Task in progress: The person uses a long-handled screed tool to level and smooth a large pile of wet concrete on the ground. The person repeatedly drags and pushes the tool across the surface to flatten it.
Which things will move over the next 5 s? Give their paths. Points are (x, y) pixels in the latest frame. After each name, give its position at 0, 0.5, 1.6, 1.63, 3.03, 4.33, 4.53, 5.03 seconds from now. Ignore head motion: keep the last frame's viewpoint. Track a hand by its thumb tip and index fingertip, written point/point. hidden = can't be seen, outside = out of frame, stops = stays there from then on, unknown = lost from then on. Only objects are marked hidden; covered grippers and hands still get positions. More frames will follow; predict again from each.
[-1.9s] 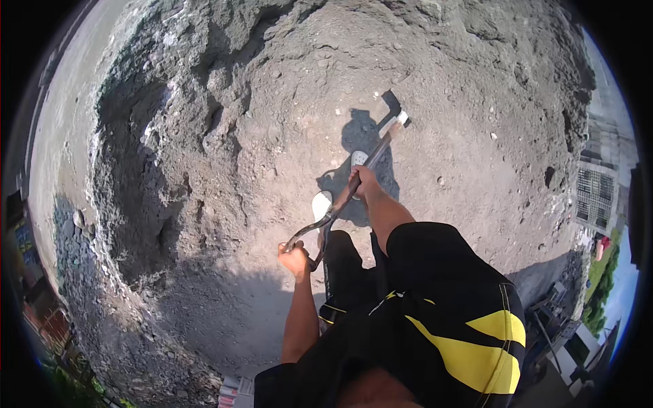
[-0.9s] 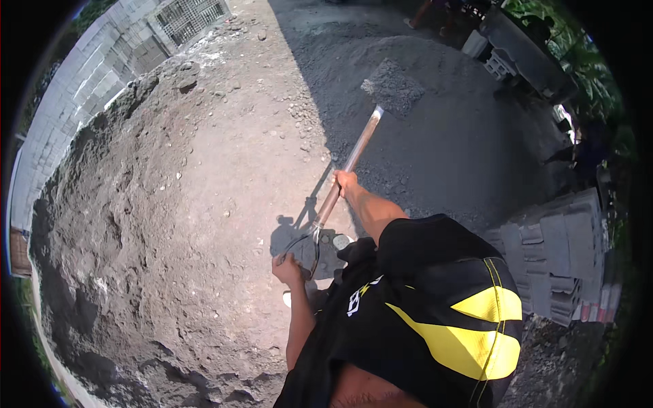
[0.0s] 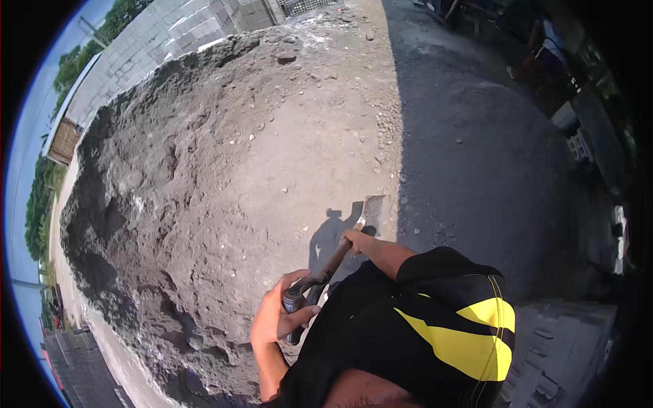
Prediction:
D-handle shovel: (338, 256) (237, 298) (132, 223) (135, 227) (161, 236) (214, 232) (253, 187) (383, 114)
left hand: (316, 311)/(307, 277) (224, 341)/(210, 335) (141, 248)/(141, 249) (142, 247)/(142, 247) (165, 266)/(165, 267) (172, 287)/(170, 290) (192, 244)/(189, 246) (276, 126)/(307, 84)
right hand: (341, 236)/(342, 236) (243, 276)/(244, 275) (136, 249)/(140, 247) (138, 247)/(140, 246) (260, 208)/(269, 206) (220, 222)/(222, 224) (261, 176)/(263, 178) (430, 108)/(426, 114)

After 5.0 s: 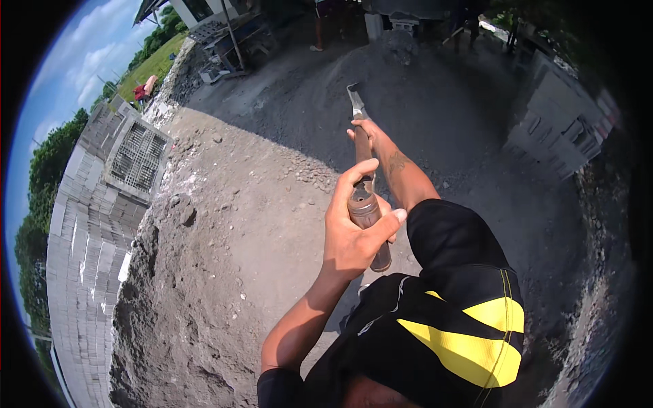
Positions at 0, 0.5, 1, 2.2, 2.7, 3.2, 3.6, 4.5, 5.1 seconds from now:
D-handle shovel: (363, 153) (337, 366) outside outside outside outside outside (364, 406) (315, 190)
left hand: (393, 214)/(366, 167) outside outside outside (345, 406)/(344, 406) outside outside outside (293, 285)/(286, 284)
right hand: (351, 123)/(350, 131) (333, 354)/(334, 353) outside outside/(336, 404) (354, 347)/(355, 341) (375, 304)/(375, 298) (342, 375)/(346, 365) (353, 398)/(354, 398) (310, 159)/(314, 159)

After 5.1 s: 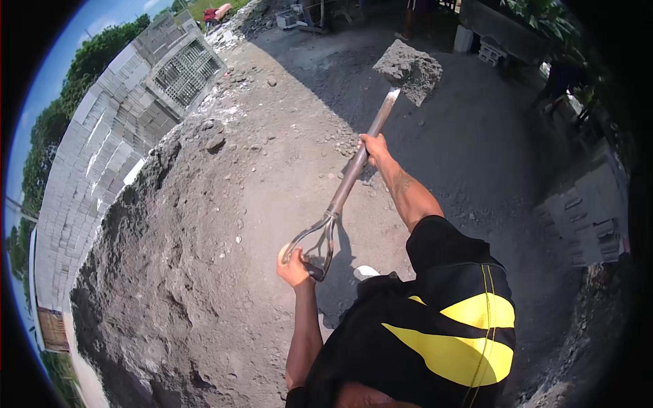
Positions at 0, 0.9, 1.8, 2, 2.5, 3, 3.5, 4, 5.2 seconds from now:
D-handle shovel: (357, 165) (327, 380) outside outside outside (276, 401) (314, 406) outside (368, 230)
left hand: (298, 249)/(292, 245) outside outside outside outside (300, 393)/(303, 392) (353, 401)/(354, 400) outside (347, 344)/(342, 344)
right hand: (362, 134)/(366, 136) (316, 360)/(316, 360) outside outside (300, 346)/(302, 335) (353, 302)/(354, 296) (359, 297)/(360, 289) (315, 402)/(320, 391) (356, 219)/(361, 218)

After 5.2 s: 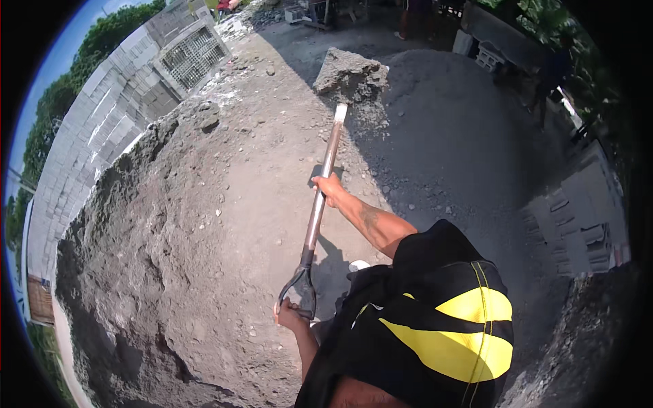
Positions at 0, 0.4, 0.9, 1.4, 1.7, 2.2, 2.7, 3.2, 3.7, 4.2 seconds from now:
D-handle shovel: (322, 192) (439, 145) (321, 304) (222, 351) (166, 340) (145, 329) (167, 327) (187, 316) (192, 304) (201, 309)
left hand: (290, 303)/(286, 303) (474, 186)/(468, 154) (310, 333)/(289, 325) (243, 391)/(240, 393) (178, 351)/(177, 352) (155, 337)/(154, 338) (176, 343)/(176, 342) (215, 333)/(216, 333) (204, 316)/(209, 313) (212, 328)/(219, 326)
right hand: (314, 183)/(320, 182) (426, 120)/(421, 126) (318, 293)/(319, 293) (227, 342)/(229, 342) (181, 345)/(188, 345) (152, 339)/(158, 337) (180, 334)/(182, 330) (283, 281)/(293, 276) (343, 231)/(350, 230) (296, 225)/(305, 224)

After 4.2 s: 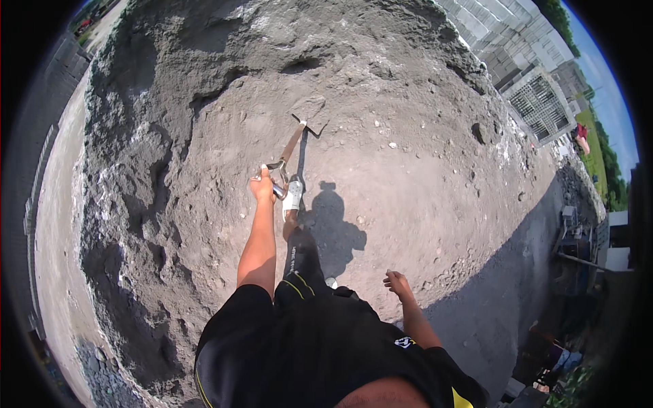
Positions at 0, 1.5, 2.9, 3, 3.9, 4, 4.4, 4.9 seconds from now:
D-handle shovel: (289, 150) (459, 277) (243, 178) (232, 175) (247, 152) (256, 158) (269, 189) (229, 186)
left hand: (265, 166)/(268, 173) (396, 227)/(392, 234) (220, 228)/(217, 222) (221, 211)/(218, 206) (246, 176)/(242, 177) (254, 188)/(248, 186) (270, 232)/(269, 231) (191, 224)/(192, 223)
right hand: (387, 270)/(385, 275) (465, 273)/(462, 275) (241, 203)/(245, 203) (230, 206)/(236, 204) (248, 204)/(253, 186) (264, 226)/(270, 207) (351, 289)/(359, 281) (308, 215)/(314, 221)

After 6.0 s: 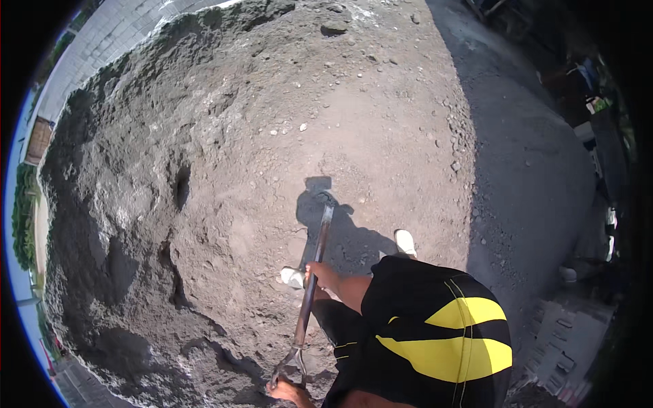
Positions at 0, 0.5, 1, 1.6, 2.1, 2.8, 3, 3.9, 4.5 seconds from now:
D-handle shovel: (313, 275) (569, 161) (417, 230) (307, 355) (220, 340) (263, 324) (274, 317) (282, 328) (304, 329)
left hand: (278, 379)/(279, 384) (567, 181)/(556, 146) (415, 289)/(403, 270) outside/(342, 407) (242, 357)/(238, 355) (300, 337)/(301, 335) (318, 324)/(318, 321) (321, 384)/(323, 385) outside
right hand: (305, 264)/(306, 266) (561, 135)/(556, 136) (399, 213)/(399, 213) (302, 344)/(304, 338) (242, 361)/(248, 354) (304, 344)/(301, 331) (322, 327)/(317, 312) (273, 313)/(276, 312) (296, 318)/(298, 318)

